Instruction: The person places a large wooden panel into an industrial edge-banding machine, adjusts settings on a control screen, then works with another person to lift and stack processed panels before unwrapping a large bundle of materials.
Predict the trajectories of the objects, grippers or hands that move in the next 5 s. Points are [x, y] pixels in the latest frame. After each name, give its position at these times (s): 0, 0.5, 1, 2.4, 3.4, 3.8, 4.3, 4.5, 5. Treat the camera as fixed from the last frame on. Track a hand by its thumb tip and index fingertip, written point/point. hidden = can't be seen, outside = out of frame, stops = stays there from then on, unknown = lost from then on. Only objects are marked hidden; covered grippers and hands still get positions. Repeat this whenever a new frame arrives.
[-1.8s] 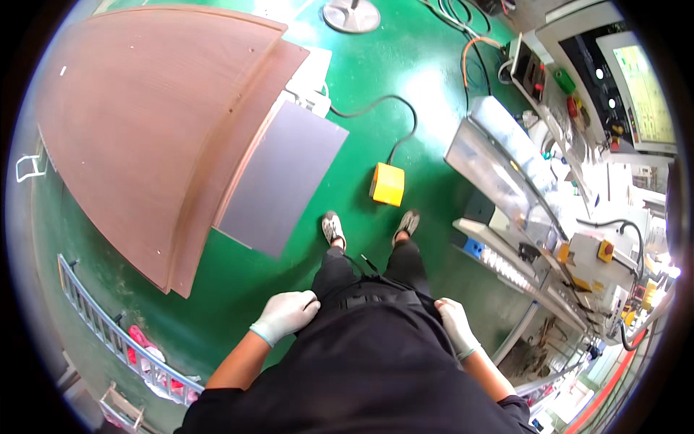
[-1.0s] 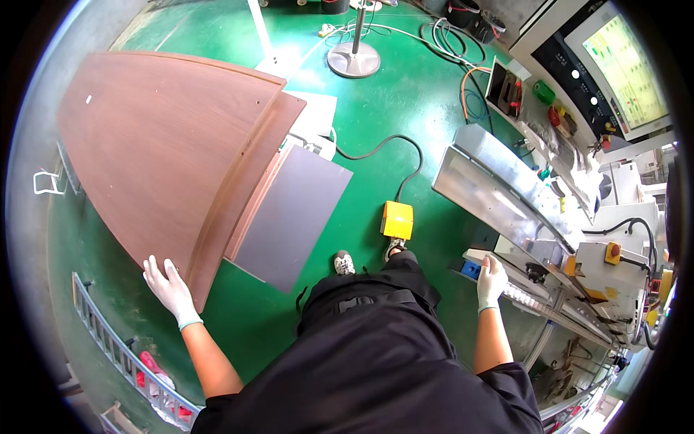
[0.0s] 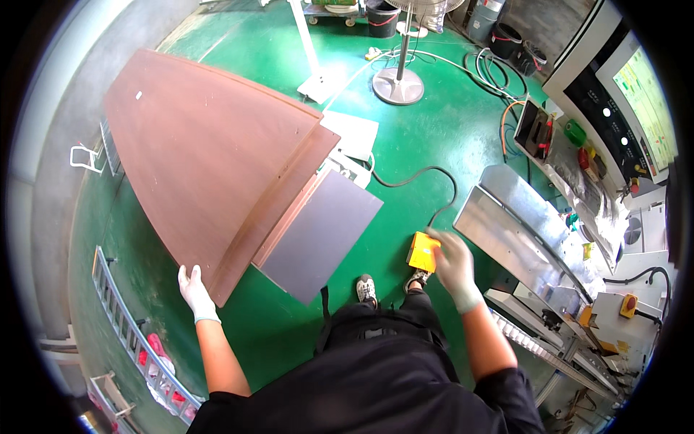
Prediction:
long brown wooden panel with white label: [201, 152] [215, 146] [212, 173] [251, 294] [404, 351] [432, 349] [431, 309] [441, 303] [462, 312]
left hand: [195, 265]/[182, 262] [208, 281]/[205, 277] [241, 322]/[245, 320] [312, 363]/[324, 356] [228, 294]/[250, 287] [229, 289]/[253, 288] [246, 281]/[268, 277] [253, 270]/[276, 268] [255, 270]/[278, 268]
right hand: [436, 247]/[433, 234] [312, 127]/[318, 123] [363, 146]/[366, 140] [329, 366]/[329, 354] [493, 422]/[492, 414] [501, 415]/[497, 412] stops

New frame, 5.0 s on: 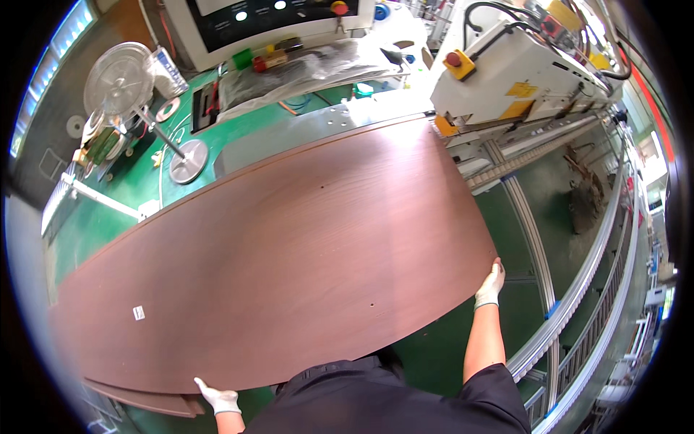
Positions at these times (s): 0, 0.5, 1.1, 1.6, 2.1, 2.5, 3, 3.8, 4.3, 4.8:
long brown wooden panel with white label: [244, 277] [280, 263] [350, 238] [349, 254] [336, 251] [346, 250] [378, 237] [419, 233] [412, 233] [429, 216]
left hand: [194, 376]/[207, 361] [194, 380]/[208, 370] [241, 369]/[254, 351] [249, 366]/[261, 348] [284, 358]/[295, 352] [226, 360]/[234, 345] [225, 364]/[232, 346] [213, 370]/[221, 353] [221, 374]/[229, 358] [279, 365]/[288, 363]
right hand: [499, 257]/[494, 256] [504, 260]/[500, 260] [530, 236]/[525, 233] [495, 259]/[479, 250] [508, 244]/[492, 235] [461, 265]/[440, 254] [462, 271]/[444, 264] [452, 280]/[431, 272] [472, 271]/[450, 264] [488, 262]/[467, 254]

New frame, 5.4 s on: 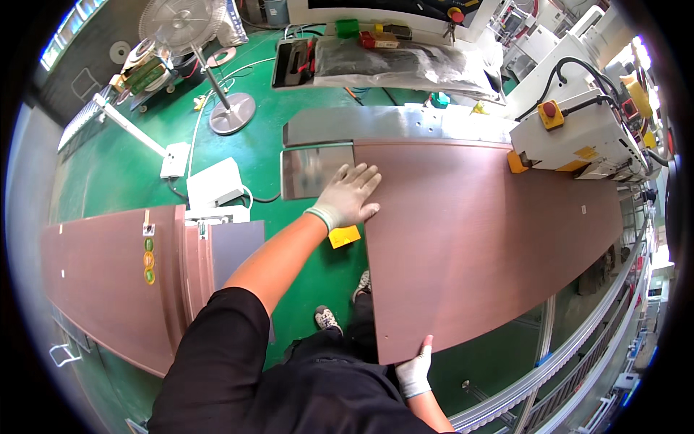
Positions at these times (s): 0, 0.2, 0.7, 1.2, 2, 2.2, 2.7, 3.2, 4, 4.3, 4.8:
long brown wooden panel with white label: [510, 233] [514, 214] [533, 226] [552, 240] [635, 219] stops
left hand: [373, 206]/[374, 174] [369, 174]/[372, 145] [367, 168]/[366, 143] [367, 166]/[365, 139] [372, 165]/[370, 142] [365, 173]/[363, 151] [373, 164]/[371, 142] [363, 170]/[359, 146] [176, 332]/[167, 336] [185, 364]/[194, 360] [180, 364]/[193, 365]
right hand: [434, 337]/[416, 325] [457, 333]/[436, 318] [504, 335]/[486, 329] [529, 323]/[521, 321] [461, 219]/[468, 211] [459, 222]/[459, 220] [459, 222]/[459, 220] [436, 221]/[443, 231] [425, 226]/[426, 231] [404, 232]/[406, 227] [311, 307]/[317, 300]

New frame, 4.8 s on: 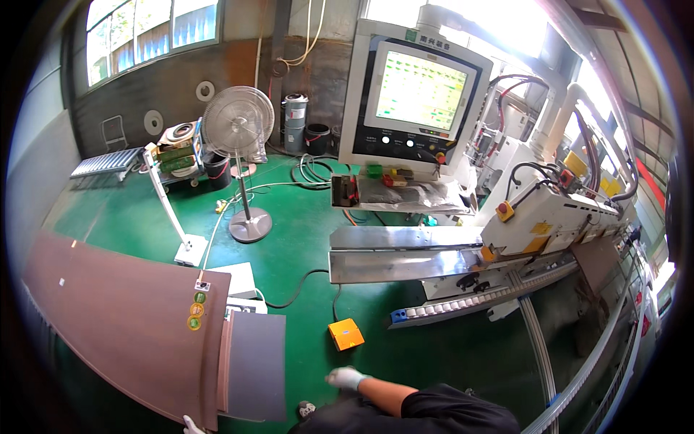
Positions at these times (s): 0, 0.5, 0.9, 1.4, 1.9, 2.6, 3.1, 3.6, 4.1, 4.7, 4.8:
notched brown wooden panel with round stickers: [114, 320] [114, 320] [114, 320] [114, 320] [114, 320] [114, 320] [114, 320] [123, 322] [130, 311] [116, 295] [116, 295]
left hand: [188, 413]/[199, 420] [182, 416]/[188, 415] [202, 403]/[204, 403] [305, 389]/[301, 392] [294, 401]/[298, 406] [280, 419]/[285, 424] outside [201, 430]/[206, 428] [202, 403]/[181, 401] [190, 306]/[171, 304] [190, 306]/[171, 305]
right hand: [330, 382]/[334, 379] [357, 335]/[351, 337] [454, 214]/[451, 209] [459, 201]/[462, 190] [463, 205]/[464, 195] [464, 204]/[469, 193] [335, 284]/[326, 281] [233, 299]/[225, 288] [220, 294]/[215, 288] [289, 254]/[293, 255] [291, 249]/[294, 253]

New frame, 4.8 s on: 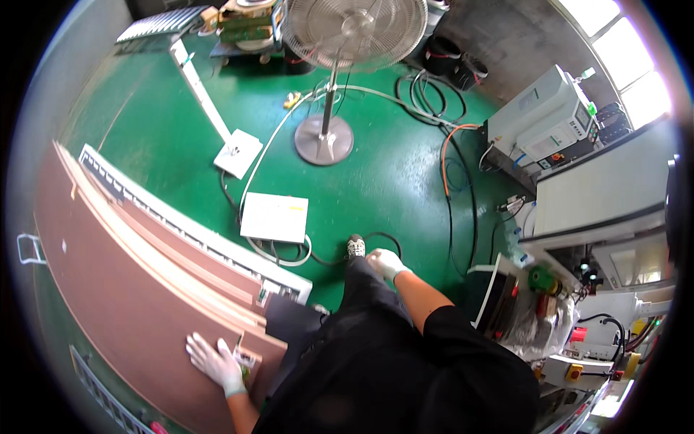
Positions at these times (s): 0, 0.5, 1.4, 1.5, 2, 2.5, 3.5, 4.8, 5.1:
left hand: [218, 342]/[192, 336] [224, 280]/[213, 283] [362, 125]/[353, 129] [374, 114]/[369, 119] [503, 139]/[498, 141] [517, 180]/[511, 181] [519, 182]/[508, 182] [473, 167]/[468, 176] [471, 167]/[467, 174]
right hand: [366, 260]/[367, 260] [400, 177]/[400, 184] [463, 161]/[458, 167] [471, 176]/[466, 182] [527, 209]/[524, 211] [516, 208]/[513, 205] [512, 220]/[509, 221] [496, 182]/[493, 184] [510, 175]/[506, 177]

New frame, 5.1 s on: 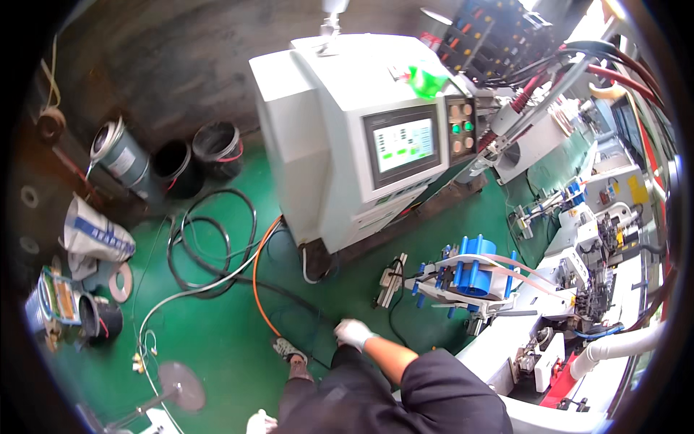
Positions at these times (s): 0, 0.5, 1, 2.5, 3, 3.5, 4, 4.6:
left hand: [268, 415]/[273, 419] [288, 428]/[294, 430] [262, 425]/[268, 423] outside unknown
right hand: [334, 335]/[333, 334] [297, 330]/[302, 326] [246, 348]/[250, 339] unknown

